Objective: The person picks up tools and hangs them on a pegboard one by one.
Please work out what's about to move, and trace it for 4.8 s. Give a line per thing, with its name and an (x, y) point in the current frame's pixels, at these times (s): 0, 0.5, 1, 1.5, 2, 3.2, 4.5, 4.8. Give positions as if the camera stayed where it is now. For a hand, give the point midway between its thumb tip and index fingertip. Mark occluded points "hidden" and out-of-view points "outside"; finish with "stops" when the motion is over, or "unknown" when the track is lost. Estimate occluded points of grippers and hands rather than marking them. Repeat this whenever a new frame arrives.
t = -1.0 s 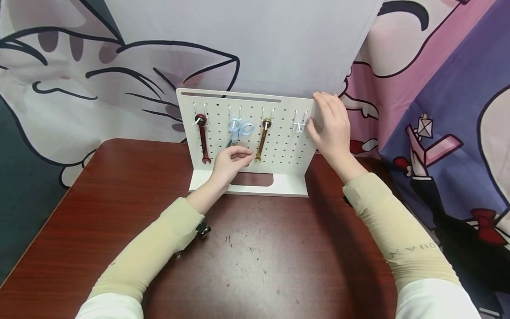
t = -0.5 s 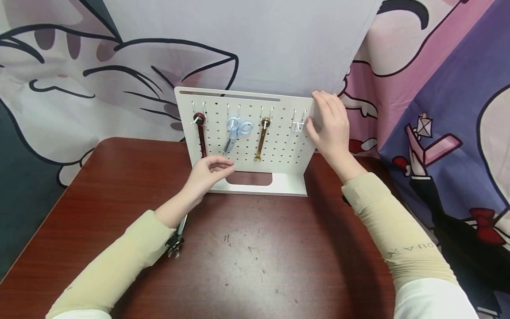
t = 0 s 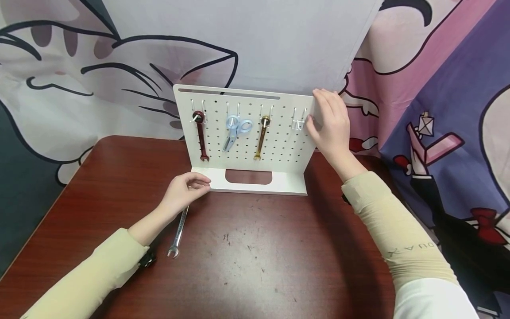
silver combination wrench: (181, 225) (181, 225) (181, 225) (181, 225) (183, 223) (178, 221) (190, 215) (203, 214)
left hand: (207, 186) (193, 202) (181, 214) (180, 217) (183, 218) (179, 219) (192, 214) (204, 213)

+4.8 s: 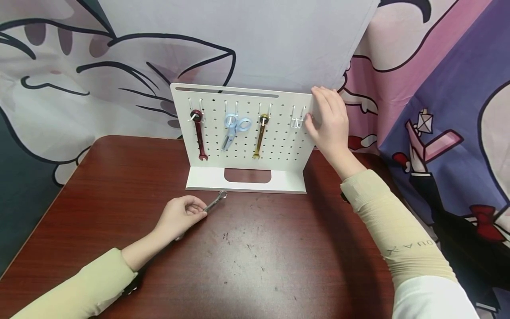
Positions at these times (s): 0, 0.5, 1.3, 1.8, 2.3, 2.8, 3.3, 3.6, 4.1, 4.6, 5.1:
silver combination wrench: (202, 214) (230, 204) (267, 176) (281, 163) (289, 155) (288, 153) (288, 148) (288, 147) (289, 144) (289, 143) (290, 140)
left hand: (203, 213) (229, 204) (268, 175) (281, 162) (290, 154) (290, 149) (289, 144) (289, 144) (289, 142) (287, 141) (281, 147)

